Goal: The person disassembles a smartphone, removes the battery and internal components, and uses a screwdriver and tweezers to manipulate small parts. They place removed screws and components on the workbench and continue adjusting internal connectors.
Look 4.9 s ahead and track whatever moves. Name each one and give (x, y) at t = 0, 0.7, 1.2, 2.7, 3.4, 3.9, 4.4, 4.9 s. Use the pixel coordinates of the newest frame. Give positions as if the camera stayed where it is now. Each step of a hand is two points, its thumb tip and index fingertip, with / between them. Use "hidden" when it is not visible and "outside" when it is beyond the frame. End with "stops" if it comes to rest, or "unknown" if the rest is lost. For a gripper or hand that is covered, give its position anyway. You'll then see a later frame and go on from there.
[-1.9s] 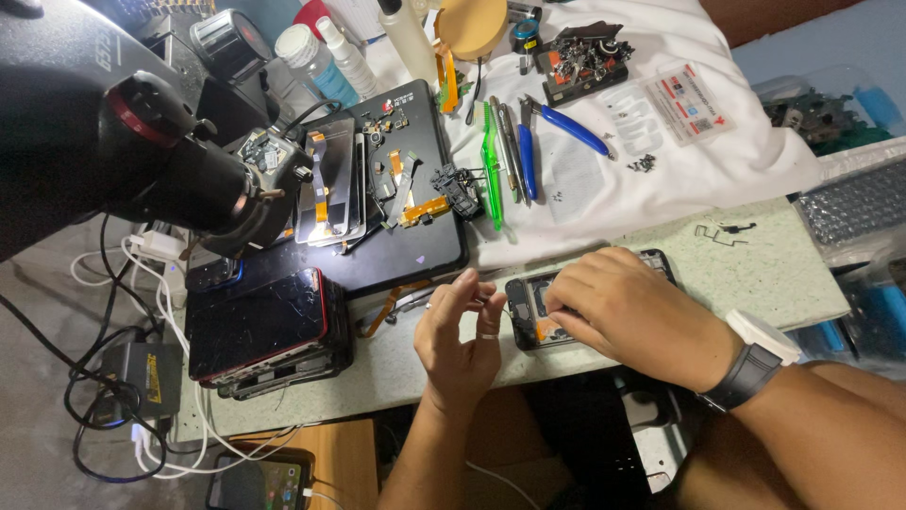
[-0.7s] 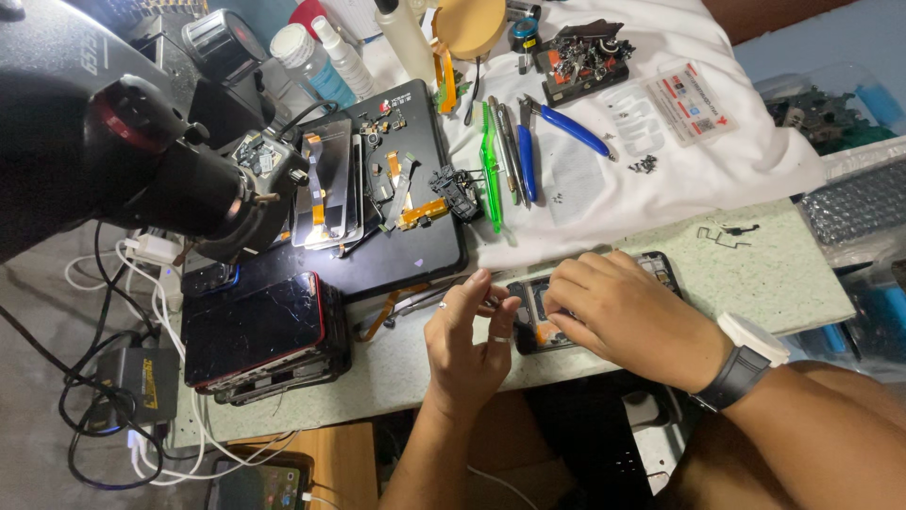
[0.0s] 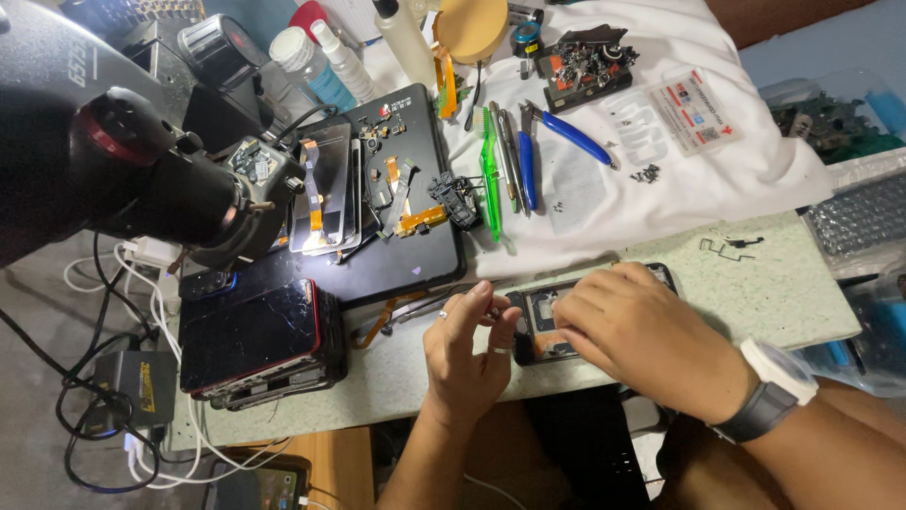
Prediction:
small screwdriver with red cap: (491, 313) (491, 315) (452, 329) (437, 348) stops
left hand: (515, 308)/(484, 282) (515, 309)/(486, 286) (481, 322)/(431, 304) (471, 346)/(398, 329) (473, 347)/(402, 330) stops
right hand: (562, 344)/(566, 321) (561, 339)/(564, 318) (554, 334)/(551, 318) (544, 362)/(514, 342) (539, 358)/(516, 338) stops

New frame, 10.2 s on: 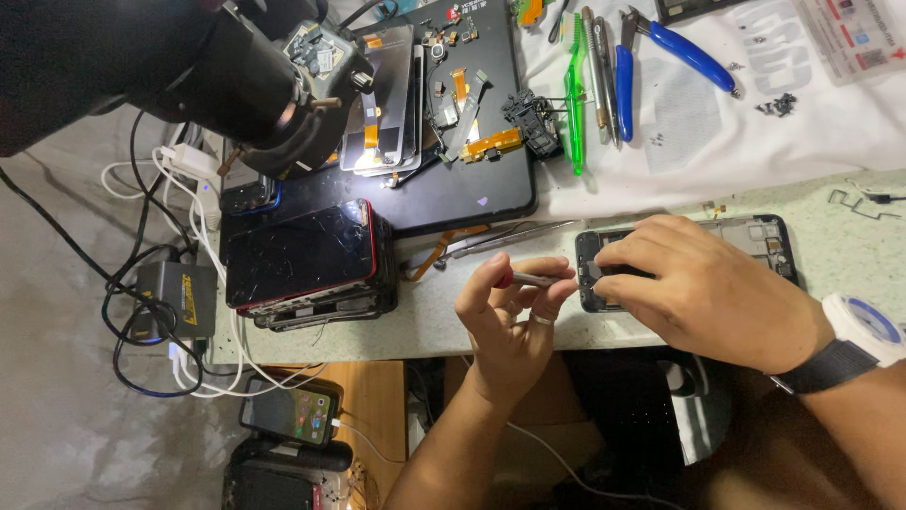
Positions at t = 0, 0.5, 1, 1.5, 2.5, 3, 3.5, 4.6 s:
small screwdriver with red cap: (532, 280) (531, 281) (533, 280) (539, 280) (557, 285) (544, 265) (547, 270) (581, 283)
left hand: (567, 287)/(508, 262) (570, 289)/(504, 259) (570, 289)/(507, 260) (573, 289)/(514, 261) (590, 290)/(536, 264) (575, 271)/(512, 232) (581, 277)/(522, 242) (595, 291)/(571, 263)

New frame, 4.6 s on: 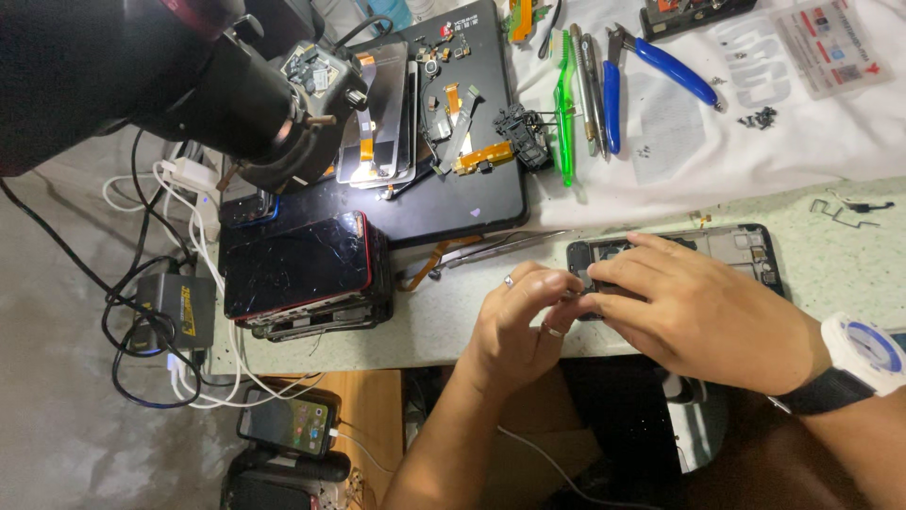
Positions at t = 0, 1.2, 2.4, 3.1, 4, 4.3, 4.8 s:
left hand: (583, 298)/(558, 273) (590, 290)/(575, 263) (598, 293)/(588, 267) (595, 294)/(585, 266) (591, 289)/(585, 271) (603, 305)/(588, 281) (587, 299)/(585, 275)

